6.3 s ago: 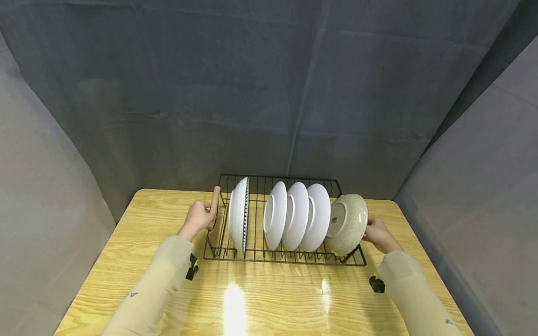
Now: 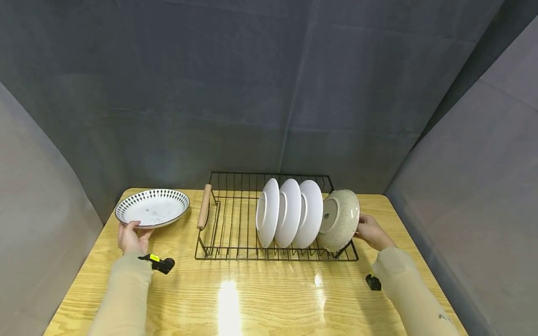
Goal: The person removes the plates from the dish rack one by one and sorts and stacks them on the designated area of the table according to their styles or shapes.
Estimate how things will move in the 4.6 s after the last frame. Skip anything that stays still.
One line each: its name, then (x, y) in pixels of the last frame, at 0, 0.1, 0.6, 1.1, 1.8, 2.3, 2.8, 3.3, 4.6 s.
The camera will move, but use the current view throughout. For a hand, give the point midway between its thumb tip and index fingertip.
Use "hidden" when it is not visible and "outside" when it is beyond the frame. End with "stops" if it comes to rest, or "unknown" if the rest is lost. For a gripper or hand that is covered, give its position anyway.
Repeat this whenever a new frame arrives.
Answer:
left hand: (143, 217) (143, 217) (146, 222) (151, 228) (153, 231) (154, 231) (148, 229) (167, 197) (278, 200)

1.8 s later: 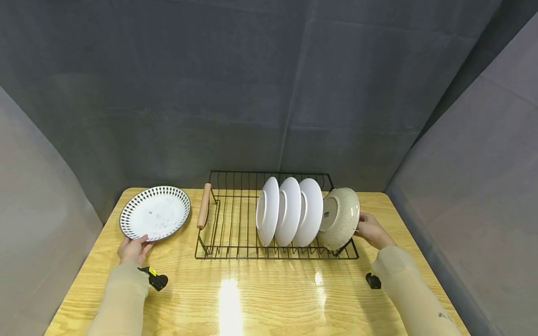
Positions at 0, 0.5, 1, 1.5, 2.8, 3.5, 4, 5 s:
white plate with red lettering: (268, 212) (268, 212) (268, 212) (268, 212) (268, 212) (268, 212) (267, 211) (255, 212)
left hand: (152, 232) (153, 231) (146, 229) (165, 197) (278, 198) (284, 204) (281, 204) (256, 191)

